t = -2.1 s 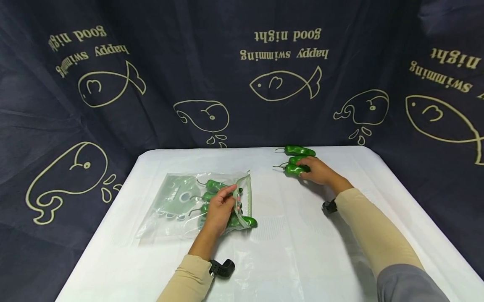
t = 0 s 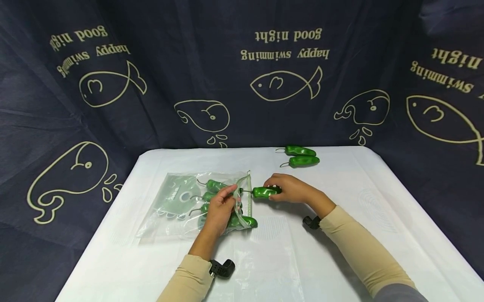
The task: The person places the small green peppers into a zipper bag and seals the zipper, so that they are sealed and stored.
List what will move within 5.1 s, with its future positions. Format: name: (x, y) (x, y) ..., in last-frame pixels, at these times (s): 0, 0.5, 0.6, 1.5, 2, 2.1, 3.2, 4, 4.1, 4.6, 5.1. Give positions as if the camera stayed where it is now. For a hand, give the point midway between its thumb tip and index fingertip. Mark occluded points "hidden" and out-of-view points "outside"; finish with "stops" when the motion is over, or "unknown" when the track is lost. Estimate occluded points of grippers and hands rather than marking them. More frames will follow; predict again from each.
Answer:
small green pepper: (267, 193) (259, 195) (258, 196) (252, 194) (250, 194) (250, 194) (245, 192) (244, 192) stops
right hand: (267, 194) (259, 197) (258, 197) (253, 195) (252, 193) (252, 192) (246, 192) stops

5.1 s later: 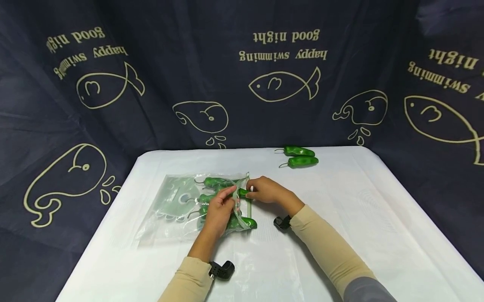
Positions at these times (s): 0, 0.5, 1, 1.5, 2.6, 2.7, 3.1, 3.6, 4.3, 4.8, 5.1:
small green pepper: (239, 193) (237, 192) (234, 193) (233, 193) (226, 192) (226, 192) (224, 192) stops
right hand: (246, 196) (245, 194) (243, 194) (245, 196) (246, 198) (245, 198) (245, 197) (252, 190) (274, 178) (291, 171) (297, 166)

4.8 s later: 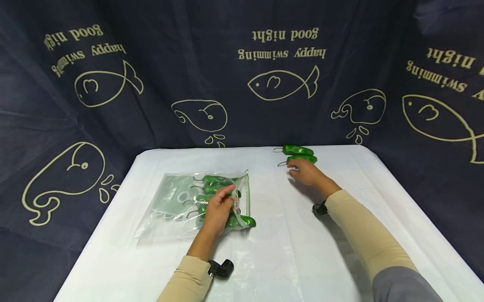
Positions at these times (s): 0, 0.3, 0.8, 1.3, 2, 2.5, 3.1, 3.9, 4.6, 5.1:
small green pepper: (302, 159) (301, 160) (300, 161) (300, 161) (299, 162) (298, 163) (294, 163) (287, 170) (275, 180) (266, 187)
right hand: (289, 170) (295, 165) (298, 161) (299, 160) (298, 161) (297, 162) (294, 163) (287, 172) (275, 182) (266, 189)

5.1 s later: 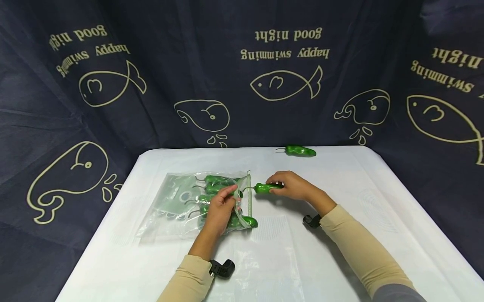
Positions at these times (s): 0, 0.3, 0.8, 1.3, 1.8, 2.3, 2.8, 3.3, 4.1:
small green pepper: (268, 187) (266, 190) (260, 194) (253, 195) (250, 196) (247, 195) stops
right hand: (269, 189) (265, 190) (260, 194) (254, 195) (252, 197) (251, 196) stops

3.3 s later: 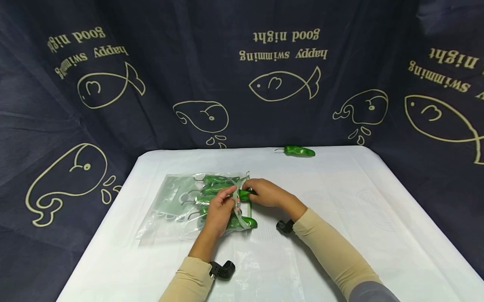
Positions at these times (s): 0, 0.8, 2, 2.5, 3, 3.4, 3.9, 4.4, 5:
small green pepper: (244, 195) (243, 196) (241, 195) (240, 194) (239, 194) (239, 194) (238, 193) (237, 194) (232, 194)

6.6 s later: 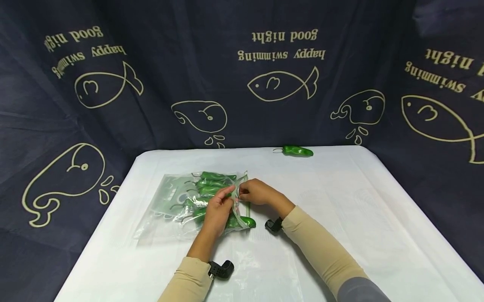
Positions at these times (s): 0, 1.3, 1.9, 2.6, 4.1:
right hand: (241, 199) (267, 176) (284, 164) (293, 155) (293, 153)

